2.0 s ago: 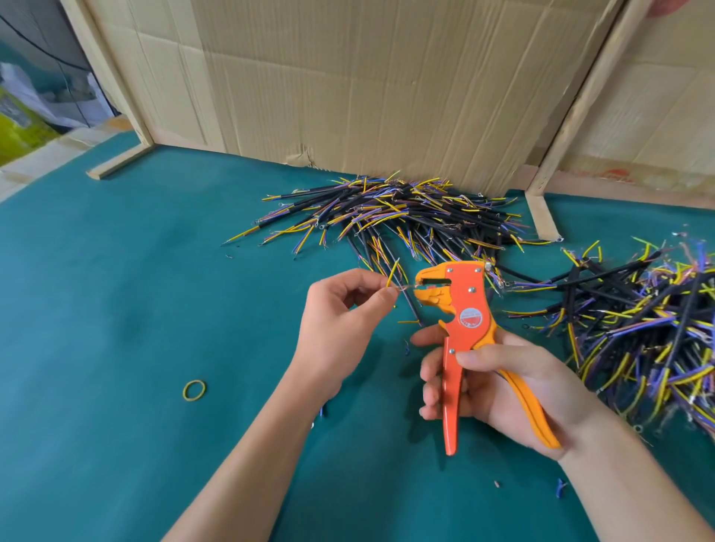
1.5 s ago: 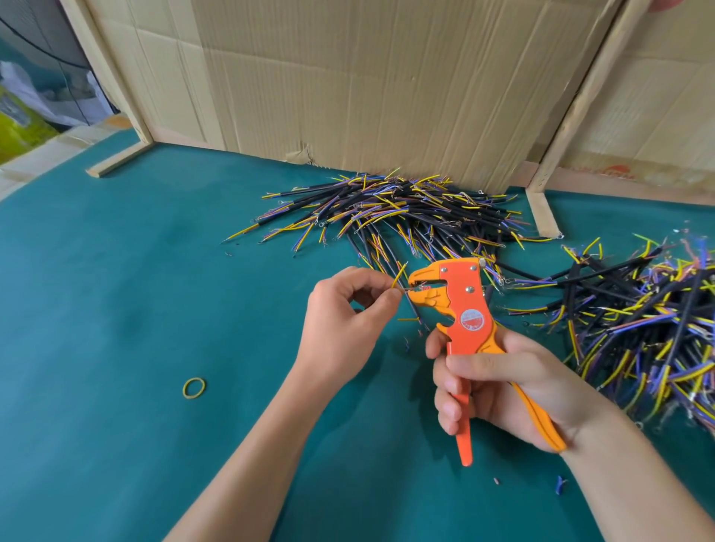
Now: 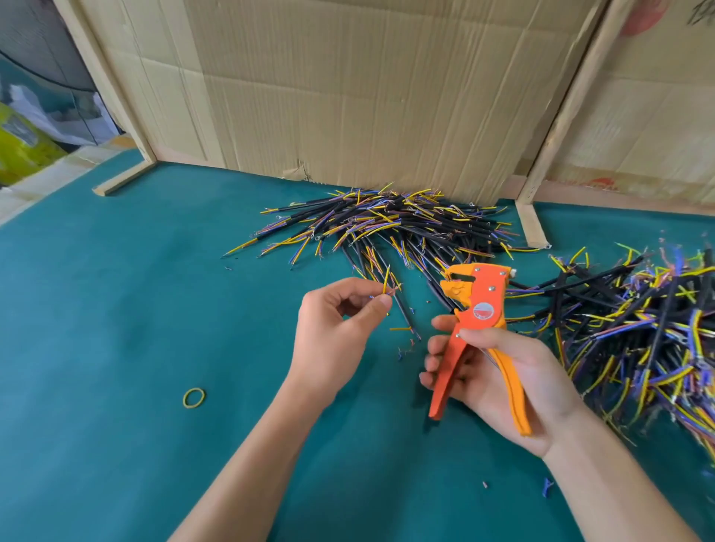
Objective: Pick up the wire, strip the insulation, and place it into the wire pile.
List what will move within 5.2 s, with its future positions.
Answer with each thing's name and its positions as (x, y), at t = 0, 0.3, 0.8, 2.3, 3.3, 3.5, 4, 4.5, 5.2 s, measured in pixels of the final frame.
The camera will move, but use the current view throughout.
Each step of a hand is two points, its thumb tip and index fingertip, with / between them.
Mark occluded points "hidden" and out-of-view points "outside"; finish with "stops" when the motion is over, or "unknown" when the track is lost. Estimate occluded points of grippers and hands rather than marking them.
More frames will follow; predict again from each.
orange wire stripper: (481, 326) (476, 326) (474, 323) (515, 305) (488, 318) (480, 321) (462, 329) (465, 325) (448, 344)
black-sleeved wire with colored leads: (355, 306) (448, 344) hidden hidden hidden hidden hidden hidden hidden
black-sleeved wire with colored leads: hidden hidden hidden (438, 330) (406, 358) (398, 370) (415, 378) (375, 358) (353, 325)
left hand: (388, 299)/(388, 299) (483, 277)/(471, 280) (453, 214)/(449, 220) (428, 359)/(414, 377) (419, 364)/(423, 342) (407, 332)/(407, 309) (396, 324)/(389, 329) (391, 332)/(372, 321) (375, 319)/(365, 314)
right hand: (456, 340)/(425, 324) (453, 348)/(426, 336) (447, 356)/(424, 322) (498, 325)/(447, 288) (472, 339)/(430, 301) (464, 345)/(420, 310) (446, 352)/(400, 313) (452, 346)/(407, 307) (422, 363)/(393, 339)

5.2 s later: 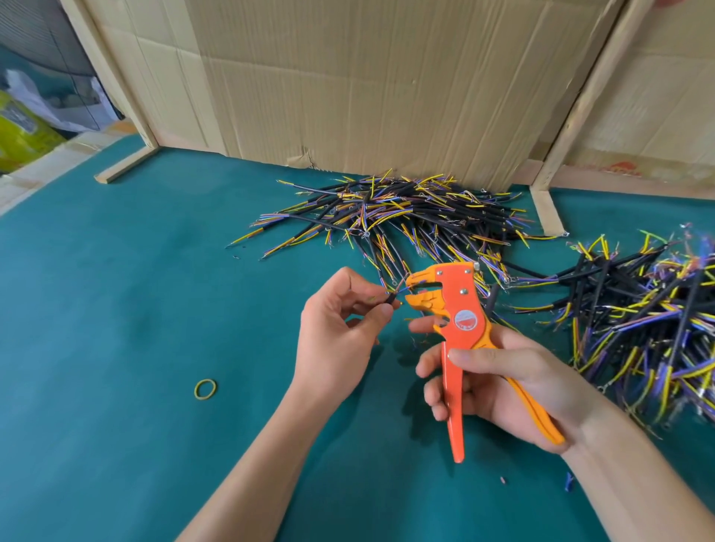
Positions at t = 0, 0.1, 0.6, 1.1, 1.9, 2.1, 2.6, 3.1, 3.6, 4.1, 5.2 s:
orange wire stripper: (467, 335) (471, 334) (479, 332) (484, 323) (468, 328) (468, 335) (478, 328) (480, 325) (469, 327) (469, 324) (459, 342)
black-sleeved wire with colored leads: (366, 315) (366, 315) (366, 317) (365, 312) (360, 315) (361, 316) (363, 315) (355, 316) (362, 324) (350, 316) (363, 319)
left hand: (389, 309)/(379, 305) (388, 310)/(378, 306) (385, 311)/(380, 307) (386, 308)/(379, 304) (370, 309)/(378, 305) (367, 311)/(380, 308) (370, 310)/(380, 311) (381, 300)/(367, 309) (390, 307)/(397, 306) (373, 307)/(378, 308) (383, 319)/(384, 316)
right hand: (441, 355)/(408, 330) (444, 362)/(410, 331) (445, 353)/(412, 341) (445, 341)/(419, 335) (442, 358)/(411, 338) (443, 380)/(415, 351) (438, 345)/(470, 364) (449, 356)/(434, 333) (432, 352)/(404, 315) (439, 348)/(407, 321) (427, 382)/(405, 363)

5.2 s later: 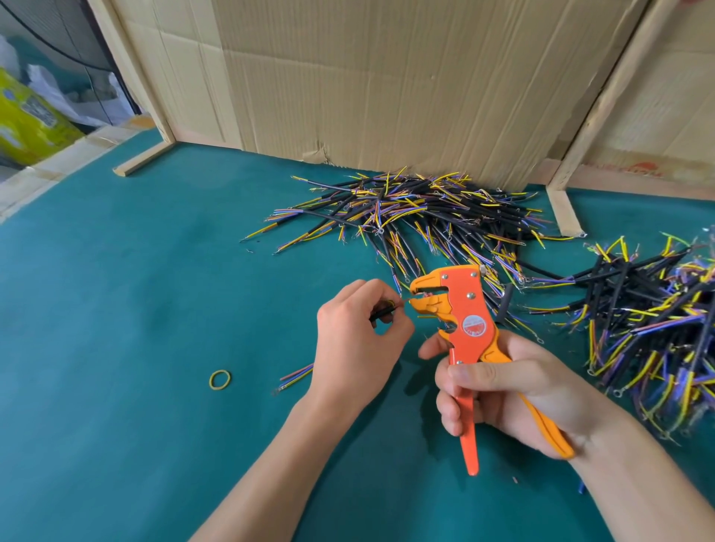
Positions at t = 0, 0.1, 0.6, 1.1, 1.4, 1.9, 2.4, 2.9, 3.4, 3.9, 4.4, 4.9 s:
orange wire stripper: (475, 341) (476, 341) (482, 337) (481, 336) (477, 338) (477, 340) (494, 326) (511, 320) (513, 321) (509, 318) (549, 302) (612, 292)
black-sleeved wire with colored leads: (377, 315) (377, 317) (378, 316) (380, 313) (380, 315) (382, 315) (372, 312) (383, 302) hidden hidden hidden hidden
black-sleeved wire with colored leads: hidden hidden hidden hidden hidden hidden hidden hidden hidden hidden (469, 320) (484, 327)
left hand: (396, 316)/(398, 313) (396, 316)/(398, 313) (398, 315)/(399, 313) (400, 305)/(402, 308) (397, 306)/(400, 309) (397, 307)/(401, 309) (391, 303)/(395, 307) (410, 300)/(424, 295) (645, 182)/(618, 143) (379, 226)/(386, 241) (419, 385)/(435, 386) (406, 376)/(415, 381)
right hand: (443, 379)/(419, 360) (444, 377)/(420, 360) (441, 360)/(426, 358) (444, 375)/(428, 354) (442, 378)/(429, 352) (431, 377)/(446, 366) (454, 368)/(457, 349) (475, 344)/(450, 319) (477, 339)/(454, 321) (480, 333)/(449, 316) (525, 318)/(469, 286) (591, 291)/(523, 263)

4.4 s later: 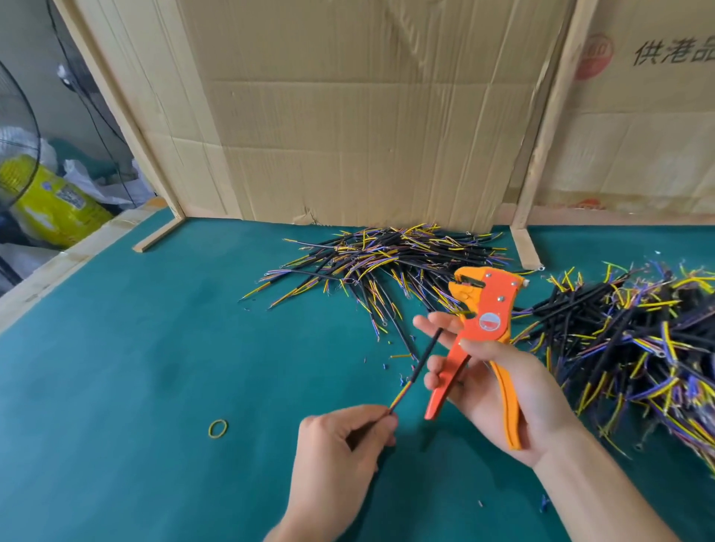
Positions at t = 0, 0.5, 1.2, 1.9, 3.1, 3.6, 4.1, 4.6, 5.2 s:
orange wire stripper: (485, 335) (535, 322) (489, 330) (447, 351) (434, 357) (434, 360) (440, 353) (439, 352) (433, 354)
black-sleeved wire with colored leads: (425, 356) (439, 362) (404, 367) (405, 363) (363, 358) (361, 353) (361, 350) (376, 384) (368, 382)
left hand: (391, 420)/(402, 419) (381, 412)/(385, 416) (408, 363)/(418, 350) (414, 366)/(417, 323) (375, 336)/(371, 303) (373, 334)/(381, 312) (366, 336)/(372, 320) (394, 343)/(394, 341) (383, 337)/(385, 338)
right hand: (459, 351)/(425, 326) (513, 324)/(468, 302) (471, 336)/(428, 311) (428, 366)/(400, 340) (411, 366)/(391, 351) (410, 380)/(390, 352) (418, 376)/(397, 347) (417, 375)/(395, 335) (412, 372)/(390, 335)

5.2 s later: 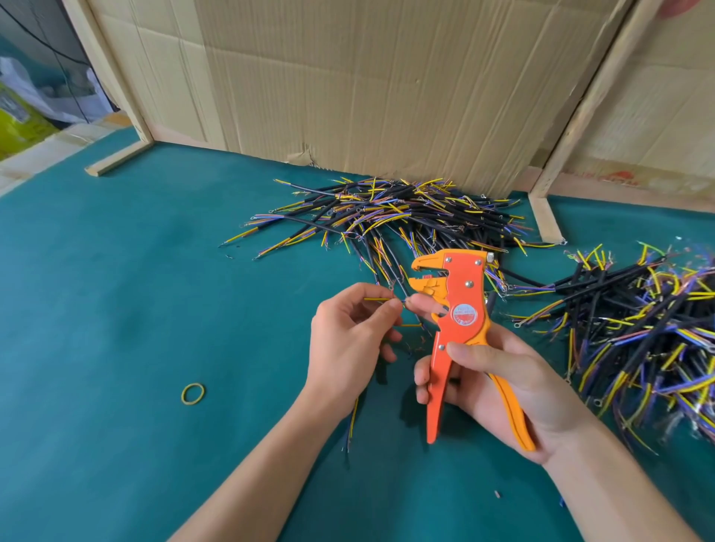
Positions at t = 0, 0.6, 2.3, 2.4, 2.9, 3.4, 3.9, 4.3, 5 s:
orange wire stripper: (464, 330) (458, 332) (474, 331) (474, 331) (479, 324) (453, 342) (459, 340) (461, 341) (471, 332)
black-sleeved wire with colored leads: (374, 352) (356, 337) (362, 347) (361, 346) (356, 347) (358, 349) stops
left hand: (395, 303)/(398, 304) (377, 288)/(378, 291) (389, 302)/(394, 299) (389, 301)/(394, 300) (380, 297)/(383, 301) (381, 297)/(386, 301) (384, 301)/(390, 303) (385, 301)/(392, 303) (390, 300)/(392, 301)
right hand: (441, 349)/(408, 302) (445, 358)/(406, 324) (440, 333)/(406, 336) (444, 339)/(403, 324) (460, 331)/(425, 329) (422, 372)/(398, 343) (422, 370)/(407, 348) (429, 374)/(427, 356) (425, 346)/(457, 365)

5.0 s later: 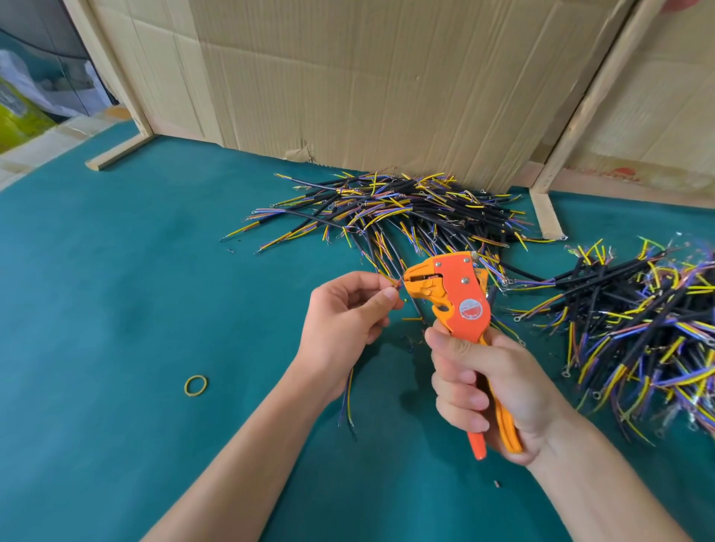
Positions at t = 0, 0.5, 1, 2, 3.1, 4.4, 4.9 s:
orange wire stripper: (471, 324) (459, 333) (445, 338) (453, 338) (483, 322) (460, 338) (467, 331)
left hand: (391, 293)/(393, 295) (380, 293)/(386, 287) (386, 298)/(387, 293) (390, 304)/(378, 306) (377, 299)/(389, 285) (384, 290)/(389, 295) (385, 289)/(385, 297)
right hand: (426, 338)/(457, 357) (429, 368)/(412, 340) (418, 374)/(403, 345) (417, 359)/(415, 357) (453, 353)/(436, 330) (428, 357)/(424, 348) (426, 343)/(461, 370)

